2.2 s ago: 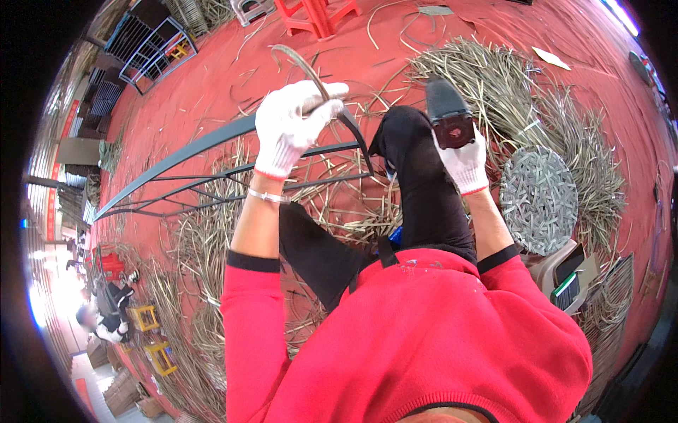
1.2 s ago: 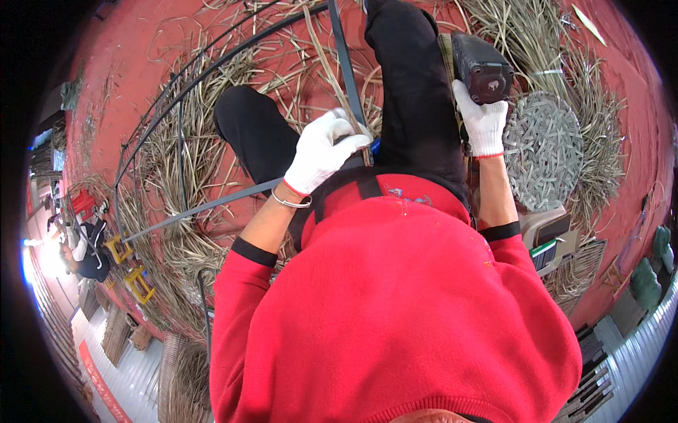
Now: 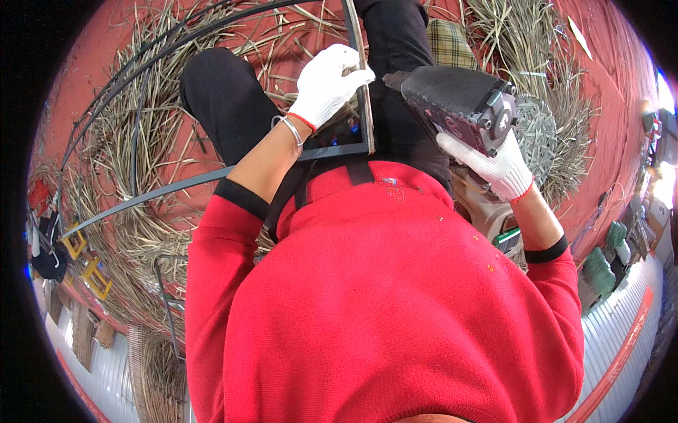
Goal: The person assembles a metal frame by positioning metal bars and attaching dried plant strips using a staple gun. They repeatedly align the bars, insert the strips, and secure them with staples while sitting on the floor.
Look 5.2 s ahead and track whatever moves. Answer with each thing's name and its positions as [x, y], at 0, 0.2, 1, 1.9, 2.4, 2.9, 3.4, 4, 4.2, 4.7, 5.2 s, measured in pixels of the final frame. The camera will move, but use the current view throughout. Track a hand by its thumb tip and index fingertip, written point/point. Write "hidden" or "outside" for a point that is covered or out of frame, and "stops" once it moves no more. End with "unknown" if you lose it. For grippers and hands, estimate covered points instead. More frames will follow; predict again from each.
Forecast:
dark metal frame: [169, 111] [169, 116] [160, 127] [155, 136] [155, 138] [154, 139] [171, 122] [208, 46] [229, 25] [211, 22] [211, 19]
black staple gun: [461, 106] [440, 101] [436, 109] [416, 107] [408, 103] [396, 93] [522, 98] [520, 118] [528, 117] [528, 124] [528, 124]
dried plant strip: [362, 69] [373, 68] [385, 59] [389, 67] [394, 68] [386, 72] [359, 62] [365, 29] [368, 22] [358, 5] [347, 8]
left hand: [366, 75]/[359, 69] [373, 76]/[367, 69] [385, 68]/[379, 60] [387, 73]/[385, 62] [387, 75]/[385, 65] [386, 75]/[386, 65] [365, 84]/[359, 61] [351, 107]/[314, 108] [355, 92]/[350, 69] [359, 78]/[347, 62] [366, 83]/[346, 67]
right hand: [442, 141]/[450, 112] [439, 143]/[441, 122] [443, 160]/[445, 136] [431, 151]/[431, 127] [430, 148]/[431, 127] [426, 139]/[423, 124] [511, 111]/[513, 106] [502, 117]/[523, 126] [510, 119]/[531, 116] [397, 115]/[408, 112] [397, 119]/[404, 115]

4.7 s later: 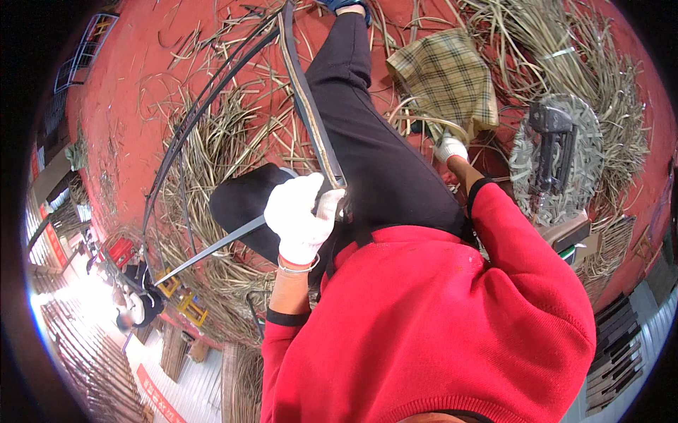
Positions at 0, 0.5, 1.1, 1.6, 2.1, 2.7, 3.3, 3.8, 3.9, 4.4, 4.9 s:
dark metal frame: [217, 148] [217, 141] [211, 155] [201, 180] [197, 182] [188, 215] [188, 215] [178, 239] [176, 251] [198, 258] [203, 264]
dried plant strip: [307, 111] [304, 112] [310, 108] [315, 121] [317, 96] [288, 93] [198, 118] [235, 113] [227, 118] [193, 205] [209, 221]
scissors: hidden [433, 148] [447, 128] [444, 260] [435, 220] [377, 129] [435, 77] hidden hidden hidden hidden
left hand: [337, 186]/[319, 179] [346, 185]/[322, 182] [347, 171]/[329, 181] [350, 181]/[325, 184] [317, 93]/[300, 89] [292, 93]/[303, 84] [256, 160]/[262, 160] [279, 200]/[279, 204] [274, 223]/[275, 223] [263, 285]/[263, 288] [284, 285]/[276, 291]
right hand: [433, 144]/[445, 136] [436, 146]/[442, 139] [460, 134]/[464, 132] [460, 266]/[465, 253] [450, 274]/[425, 234] [415, 143]/[386, 105] [440, 97]/[440, 67] [419, 57]/[422, 44] [371, 39]/[373, 25] [291, 90]/[305, 62] [260, 50]/[258, 59]

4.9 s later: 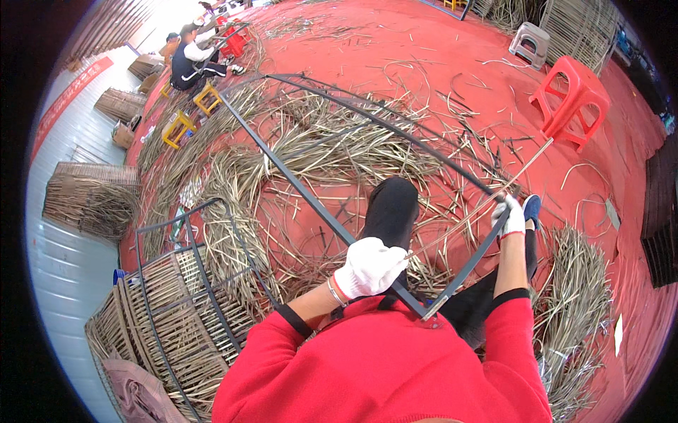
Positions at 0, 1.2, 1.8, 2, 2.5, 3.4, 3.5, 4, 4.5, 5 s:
dark metal frame: [339, 164] [392, 119] [412, 97] [444, 93] [534, 107] [484, 129] [482, 132] [476, 136] [484, 156] [496, 139]
dried plant strip: [482, 203] hidden hidden hidden hidden [217, 126] [227, 149] [271, 206] [332, 305] [311, 289]
left hand: [401, 263]/[400, 258] [315, 202]/[322, 205] [323, 203]/[328, 206] [338, 189]/[343, 193] [397, 125]/[400, 126] [258, 157]/[270, 137] [270, 165]/[280, 147] [349, 211]/[344, 204] [390, 231]/[388, 229] [395, 187]/[391, 183]
right hand: [508, 193]/[501, 192] [549, 144]/[525, 146] [576, 88]/[579, 101] [625, 127]/[630, 151] [646, 196]/[636, 200] [572, 200]/[554, 183] [565, 201]/[548, 186] [555, 211]/[541, 202] [556, 238]/[542, 229] [582, 208]/[569, 196]

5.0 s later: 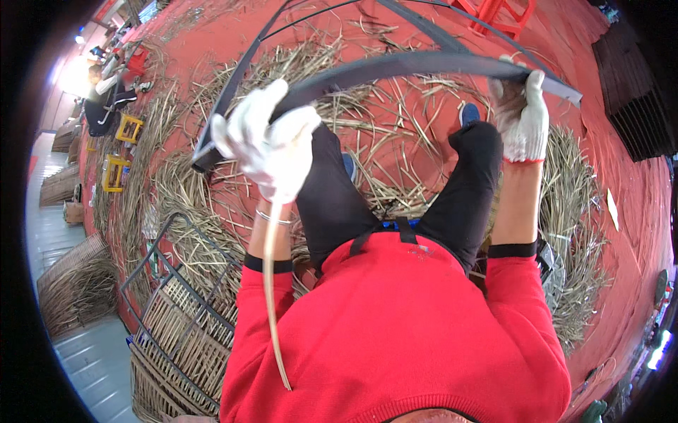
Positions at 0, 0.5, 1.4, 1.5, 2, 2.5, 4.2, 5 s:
dark metal frame: [413, 26] outside outside [411, 11] [429, 90] [427, 101] [432, 115] [454, 94]
dried plant strip: [270, 259] hidden [151, 111] [175, 204] [291, 204] [323, 208] [374, 180] [425, 158]
left hand: [314, 112]/[307, 109] outside [224, 57]/[234, 45] [292, 125]/[292, 119] [351, 199]/[347, 189] [328, 209]/[328, 203] [371, 185]/[372, 170] [418, 165]/[415, 149]

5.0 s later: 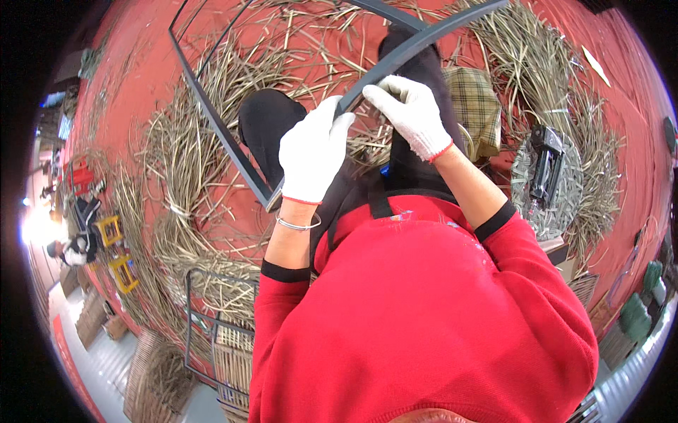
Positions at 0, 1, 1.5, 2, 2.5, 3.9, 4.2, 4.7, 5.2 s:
dark metal frame: [350, 16] outside outside outside outside outside outside outside outside
black staple gun: [545, 164] [545, 150] [564, 122] [454, 128] [444, 121] [442, 103] [462, 116] [437, 139] [431, 140]
dried plant strip: [355, 104] [356, 59] [354, 51] [353, 58] [362, 60] [341, 70] [370, 55] [363, 62] [366, 64]
left hand: [350, 116]/[338, 101] [353, 78]/[345, 63] [352, 69]/[341, 52] [349, 78]/[341, 58] [356, 80]/[354, 58] [345, 85]/[342, 67] [371, 73]/[373, 54] [359, 84]/[357, 54] [353, 85]/[359, 52]
right hand: [366, 92]/[369, 100] [532, 165]/[552, 154] [529, 143]/[540, 124] [447, 173]/[447, 110] [431, 173]/[440, 107] [427, 139]/[431, 113] [454, 145]/[448, 115] [432, 178]/[433, 117] [440, 145]/[427, 113]

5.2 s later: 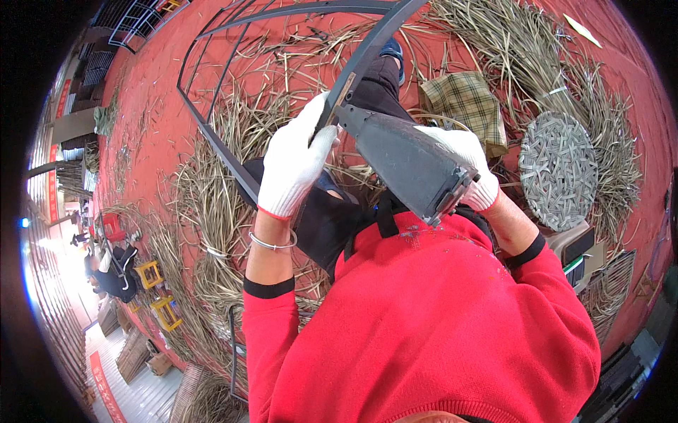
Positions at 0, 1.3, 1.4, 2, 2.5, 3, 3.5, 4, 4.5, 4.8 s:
dark metal frame: [275, 37] [306, 26] [314, 26] [334, 14] [339, 9] [338, 22] [317, 22] stops
black staple gun: [410, 162] [574, 142] [563, 152] [558, 145] stops
dried plant strip: [339, 106] [345, 118] [357, 119] [380, 124] [392, 123] [389, 119] [392, 129] [397, 122] stops
scissors: hidden [447, 143] [447, 143] [447, 143] [449, 131] [498, 96] [516, 189] [450, 133] [430, 109] [429, 108]
left hand: [332, 129]/[331, 96] [342, 141]/[335, 106] [351, 142]/[347, 111] [375, 142]/[362, 116] [387, 139]/[372, 116] [377, 149]/[370, 136] [381, 155]/[377, 153] [403, 143]/[411, 146] stops
right hand: [423, 163]/[408, 134] [563, 152]/[576, 157] [550, 160]/[569, 161] [458, 137]/[464, 142] [453, 137]/[455, 137] [497, 115]/[491, 115] [511, 222]/[481, 216] [446, 144]/[426, 150] [432, 131]/[416, 136] [435, 133]/[421, 138]

